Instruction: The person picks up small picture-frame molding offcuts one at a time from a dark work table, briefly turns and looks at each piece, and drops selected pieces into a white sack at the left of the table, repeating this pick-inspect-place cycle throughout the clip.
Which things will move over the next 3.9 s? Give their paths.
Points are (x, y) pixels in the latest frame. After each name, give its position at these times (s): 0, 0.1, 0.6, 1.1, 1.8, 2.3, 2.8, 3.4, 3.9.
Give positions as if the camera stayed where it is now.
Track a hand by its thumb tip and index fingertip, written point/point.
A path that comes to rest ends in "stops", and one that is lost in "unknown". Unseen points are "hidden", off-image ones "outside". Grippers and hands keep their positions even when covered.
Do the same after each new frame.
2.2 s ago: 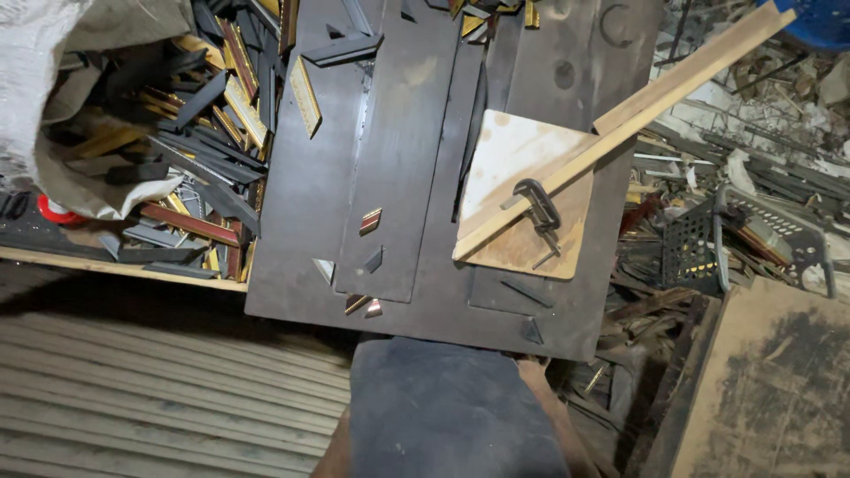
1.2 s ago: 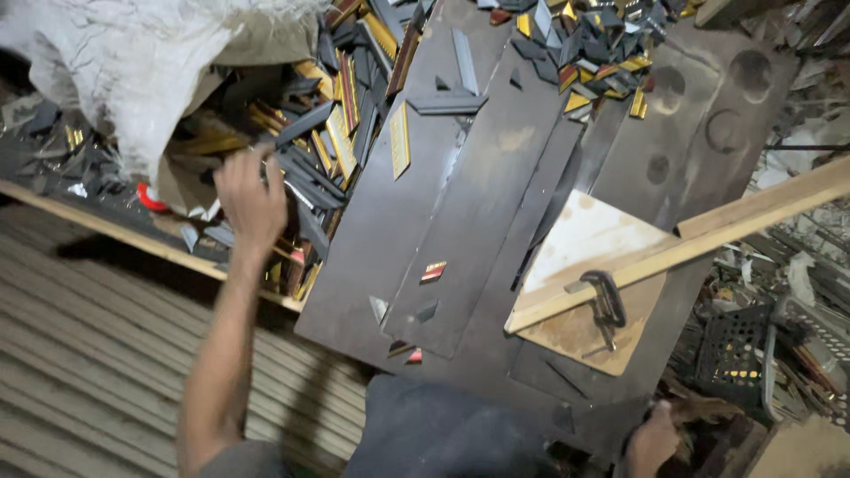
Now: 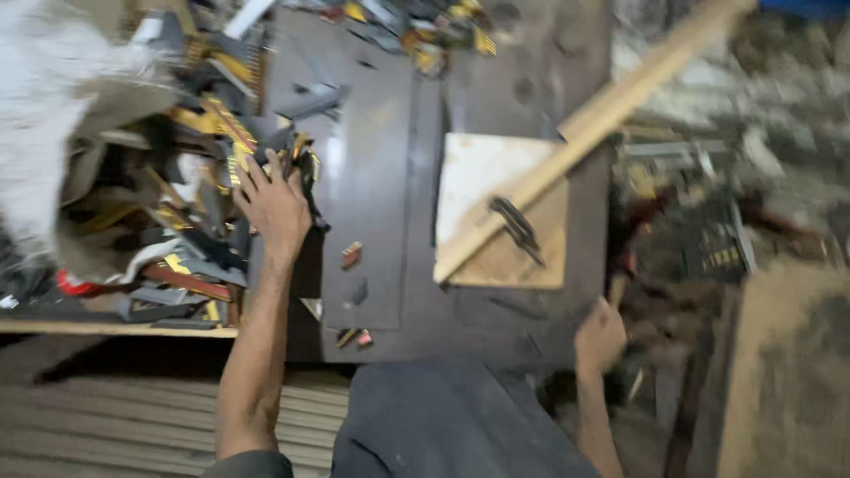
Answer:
wooden miter jig with C-clamp: (502, 212) (502, 212) (502, 212) (505, 214) (506, 215) (506, 221) (506, 221) (503, 190) (504, 219)
handful of black and gold molding offcuts: (276, 153) (301, 156) hidden hidden hidden hidden hidden hidden hidden
red and gold molding piece: hidden hidden (422, 249) (455, 247) (449, 256) (440, 285) (431, 314) stops
dark molding piece with gold edge: hidden hidden (315, 167) (315, 167) (317, 166) (299, 239) (439, 280) (444, 228) (447, 252)
left hand: (296, 175)/(268, 152) (312, 179)/(292, 157) (407, 265)/(398, 247) (439, 260)/(432, 253) (323, 195)/(307, 178) (304, 242)/(301, 225) (431, 284)/(425, 279) (420, 253)/(416, 246) (326, 218)/(310, 203)
right hand: (601, 303)/(602, 300) (601, 305)/(599, 315) (607, 304)/(608, 308) (490, 275)/(482, 249) (479, 264)/(460, 231) (441, 335)/(437, 312) (464, 282)/(454, 264) (470, 237)/(457, 211) (475, 267)/(451, 243)

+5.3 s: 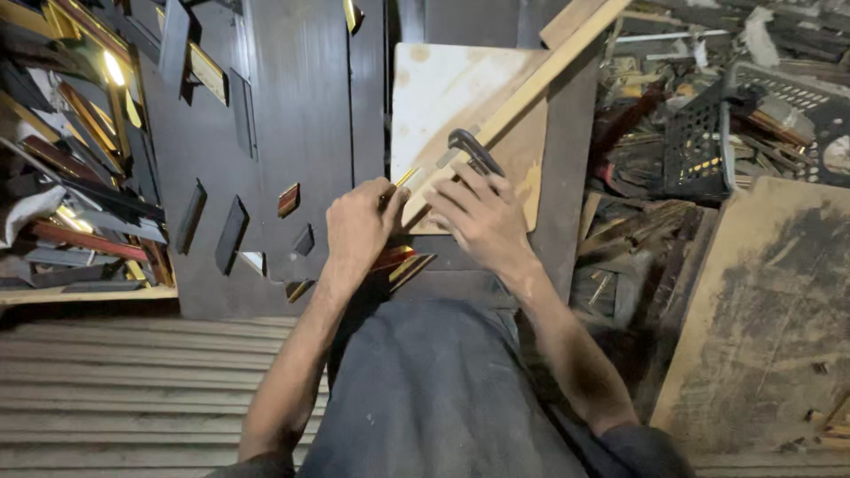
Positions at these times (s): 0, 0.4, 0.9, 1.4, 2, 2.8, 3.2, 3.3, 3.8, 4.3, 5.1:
wooden miter jig with C-clamp: (467, 139) (471, 21) (467, 138) (462, 134) (459, 135) (460, 139) (460, 139) (459, 136) (462, 61) (461, 133) (461, 133)
gray molding piece with gold edge: (401, 183) (404, 56) (402, 225) (401, 276) (401, 276) hidden hidden hidden hidden hidden hidden
gray molding piece: (243, 113) (239, 122) (266, 141) (404, 185) (401, 196) (404, 275) (404, 275) (404, 275) (404, 275) (404, 275) hidden
black molding piece with brown back: (232, 235) (232, 235) (232, 235) (232, 235) (229, 197) (385, 213) (378, 194) (399, 185) (399, 116) (393, 233) hidden
narrow black molding piece: (190, 216) (190, 216) (190, 216) (190, 216) (190, 216) (190, 216) (190, 216) (190, 216) (190, 216) (191, 177) hidden
left hand: (404, 193)/(393, 195) (261, 130)/(228, 113) (262, 163)/(254, 147) (392, 200)/(389, 190) (242, 224)/(222, 213) (377, 207)/(370, 201) (367, 205)/(362, 189) (387, 202)/(383, 195) (204, 221)/(155, 205) (188, 201)/(178, 195) (212, 7)/outside
right hand: (443, 218)/(432, 199) (438, 72)/(420, 51) (415, 223)/(405, 204) (433, 192)/(413, 167) (436, 201)/(408, 168) (416, 208)/(412, 197) (426, 194)/(426, 177) (429, 201)/(418, 177) (427, 121)/(411, 104) (403, 237)/(398, 223) (436, 228)/(436, 221)

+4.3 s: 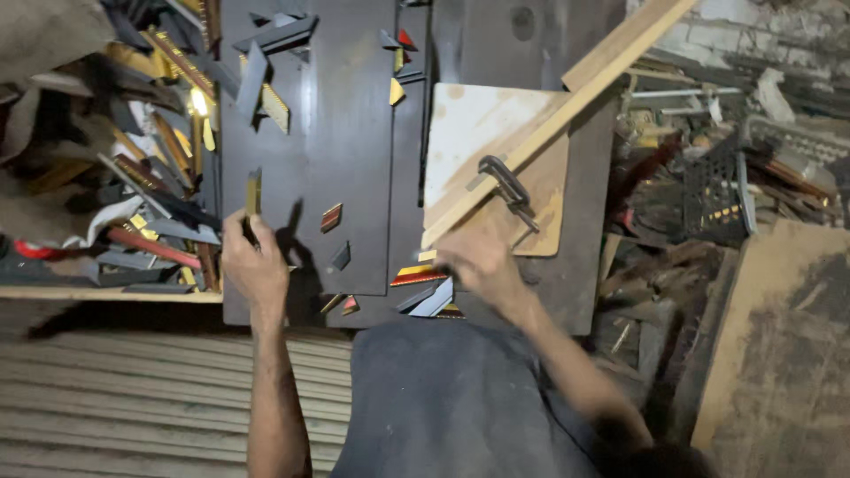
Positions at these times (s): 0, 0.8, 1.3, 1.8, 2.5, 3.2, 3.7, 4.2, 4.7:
long dark gray molding strip: (283, 35) (288, 34) (340, 130) stops
handful of red, gold and gray molding offcuts: hidden hidden hidden hidden (159, 33) (158, 7) (233, 91) (230, 134) (274, 153)
left hand: (248, 220)/(239, 214) (289, 60)/(257, 22) (124, 86)/(73, 87) (160, 35)/(97, 52) (231, 58)/(137, 12) (217, 87)/(165, 37) (267, 135)/(212, 99) (248, 164)/(193, 144) (260, 173)/(255, 169)
right hand: (439, 261)/(435, 247) (468, 256)/(469, 249) (469, 262)/(470, 255) (465, 256)/(468, 252) (468, 256)/(472, 252) (461, 250)/(464, 247) stops

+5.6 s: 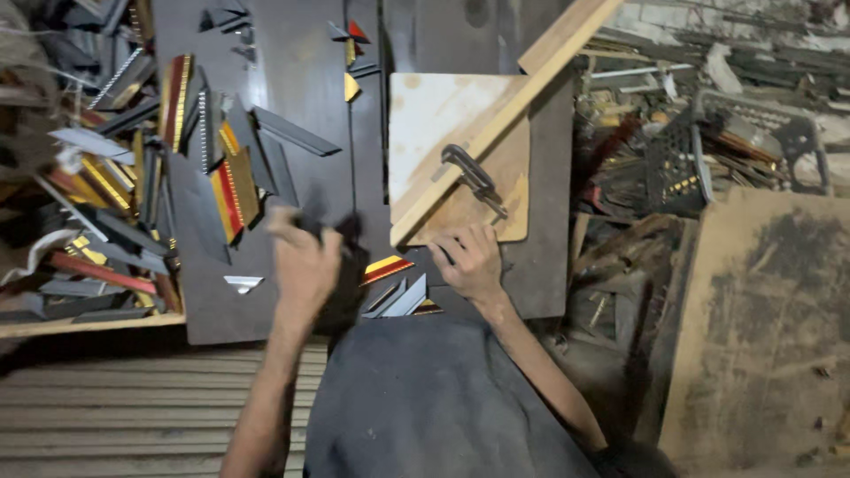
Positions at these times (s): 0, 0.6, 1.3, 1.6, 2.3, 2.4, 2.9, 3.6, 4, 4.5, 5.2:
wooden miter jig with C-clamp: (460, 159) (459, 159) (460, 155) (460, 156) (456, 73) (456, 47) (460, 156) (460, 156) (456, 67) (461, 160) (460, 161)
small black molding piece: (308, 219) (397, 206) (405, 209) (394, 278) hidden hidden hidden hidden hidden hidden hidden
black and gold beaded molding piece: (279, 170) (279, 170) (283, 140) (352, 207) (390, 132) (399, 88) (404, 237) hidden hidden hidden hidden
red and gold beaded molding piece: (227, 202) (227, 202) (227, 202) (227, 202) (227, 202) (227, 202) (257, 185) (399, 210) (387, 119) (408, 219) hidden
long thin gold and black molding strip: hidden hidden hidden hidden hidden hidden hidden hidden hidden (215, 151) (396, 238)
left hand: (323, 225)/(290, 207) (399, 215)/(392, 211) (282, 146)/(280, 136) (346, 211)/(331, 186) (319, 189)/(306, 177) (295, 192)/(260, 169) (266, 200)/(252, 197) (382, 222)/(377, 212) (318, 183)/(304, 173) (241, 197)/(229, 173) (411, 253)/(392, 245)
right hand: (432, 244)/(438, 240) (433, 226)/(417, 199) (429, 220)/(411, 200) (410, 286)/(405, 271) (432, 124)/(416, 100) (428, 107)/(417, 81) (418, 232)/(413, 220) (439, 210)/(431, 194) (432, 111)/(414, 97) (437, 220)/(415, 204) (421, 240)/(417, 230)

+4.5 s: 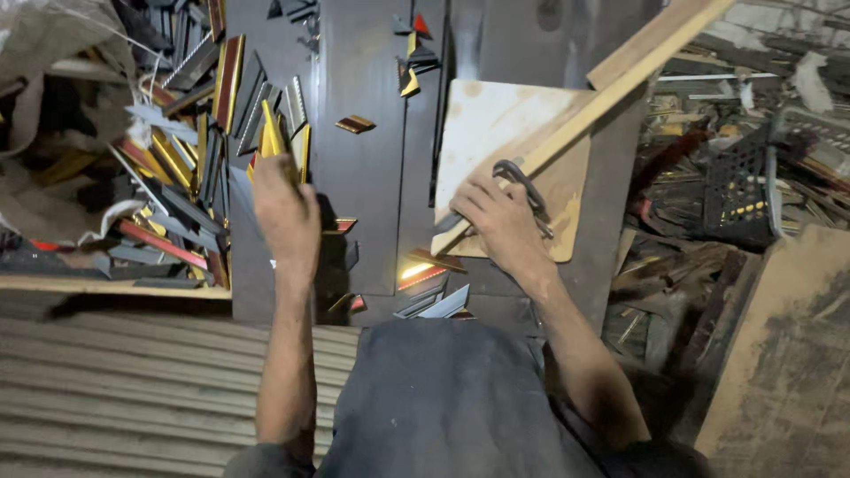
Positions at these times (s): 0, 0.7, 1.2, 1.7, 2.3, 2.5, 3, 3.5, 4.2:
long thin gold and black molding strip: (272, 135) (437, 242) (451, 235) (20, 69) hidden hidden hidden hidden hidden
dark gray molding strip: hidden hidden hidden hidden (269, 107) (273, 105) (377, 215) (446, 214) (448, 219)
left hand: (294, 186)/(285, 163) (452, 261)/(433, 250) (422, 258)/(410, 231) (228, 160)/(173, 142) (281, 151)/(257, 136) (278, 132)/(254, 121) (376, 232)/(363, 218) (435, 230)/(427, 224) (310, 179)/(295, 176)
right hand: (480, 227)/(460, 209) (462, 248)/(459, 236) (506, 215)/(493, 206) (518, 226)/(510, 219) (508, 232)/(499, 227) (514, 230)/(507, 222) (512, 241)/(505, 233) (482, 232)/(467, 207) (477, 224)/(459, 207)

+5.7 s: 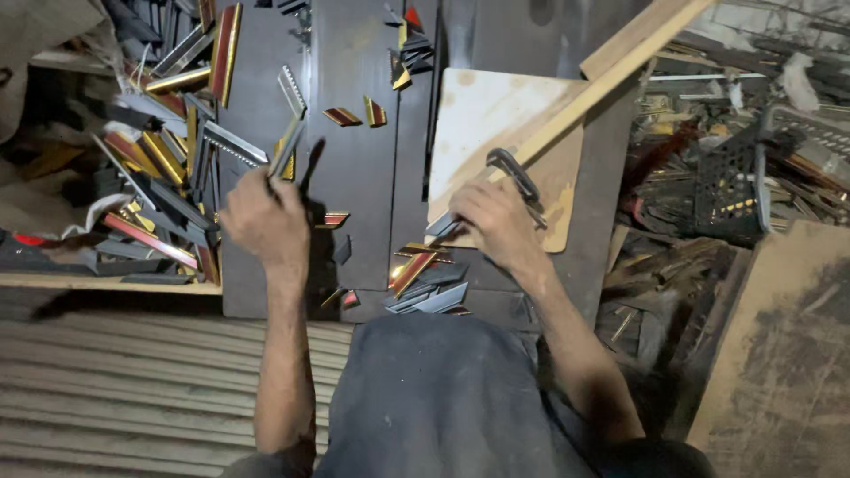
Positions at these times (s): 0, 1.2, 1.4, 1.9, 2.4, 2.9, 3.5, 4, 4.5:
wooden miter jig with C-clamp: (506, 159) (503, 159) (503, 159) (503, 159) (503, 159) (511, 93) (505, 164) stops
pale gold molding strip: (286, 149) (179, 113) (175, 92) stops
gold molding piece with brown back: (285, 210) (285, 210) (286, 211) (310, 233) (425, 227) (433, 139) (448, 239) hidden hidden
brown-backed molding piece: hidden hidden hidden (310, 210) (310, 210) (310, 210) (287, 195) (414, 244) (445, 209)
left hand: (277, 177)/(265, 169) (227, 182)/(218, 163) (270, 204)/(243, 194) (336, 226)/(315, 219) (406, 241)/(402, 228) (390, 208)/(381, 189) (297, 211)/(290, 203) (418, 234)/(410, 227) (433, 222)/(426, 218)
right hand: (461, 226)/(454, 212) (470, 251)/(473, 225) (457, 263)/(459, 242) (450, 259)/(446, 239) (470, 224)/(467, 206) (481, 135)/(462, 111) (455, 235)/(452, 216) (444, 239)/(446, 224) (466, 235)/(463, 202)

